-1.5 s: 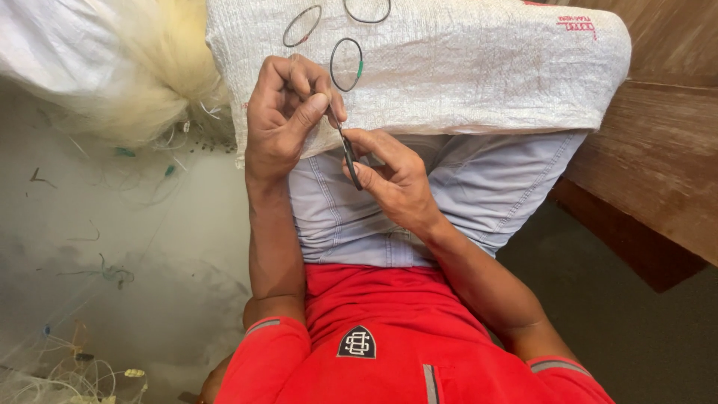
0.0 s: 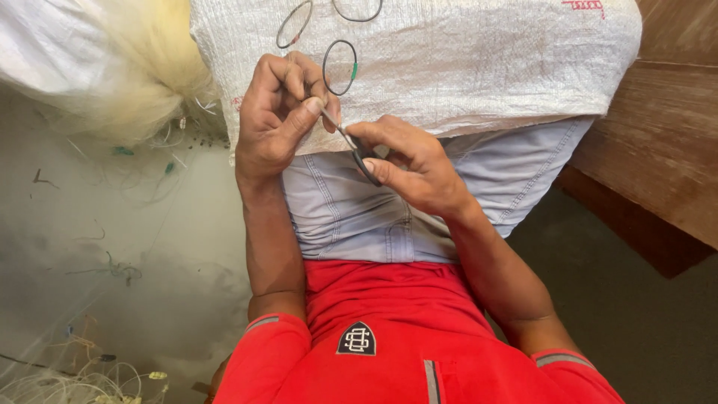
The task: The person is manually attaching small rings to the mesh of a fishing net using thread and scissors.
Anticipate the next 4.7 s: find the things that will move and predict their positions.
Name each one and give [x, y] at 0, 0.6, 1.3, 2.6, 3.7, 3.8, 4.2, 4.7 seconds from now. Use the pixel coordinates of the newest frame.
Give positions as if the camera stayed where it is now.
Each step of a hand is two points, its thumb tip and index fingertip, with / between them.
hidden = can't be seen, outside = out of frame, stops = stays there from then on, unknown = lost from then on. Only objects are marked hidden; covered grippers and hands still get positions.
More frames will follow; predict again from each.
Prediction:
small black-handled scissors: [356, 147] [393, 127] [366, 120] [370, 116] [382, 120] [412, 136] [555, 236] [496, 223]
left hand: [319, 108]/[295, 95] [311, 93]/[280, 87] [319, 98]/[282, 89] [325, 96]/[287, 81] [323, 97]/[286, 86] [319, 95]/[286, 86] [316, 89]/[285, 80] [336, 98]/[292, 78]
right hand: [362, 169]/[348, 132] [396, 154]/[398, 111] [369, 146]/[379, 107] [371, 140]/[380, 105] [382, 141]/[392, 110] [406, 153]/[418, 122] [547, 245]/[571, 229] [476, 228]/[494, 201]

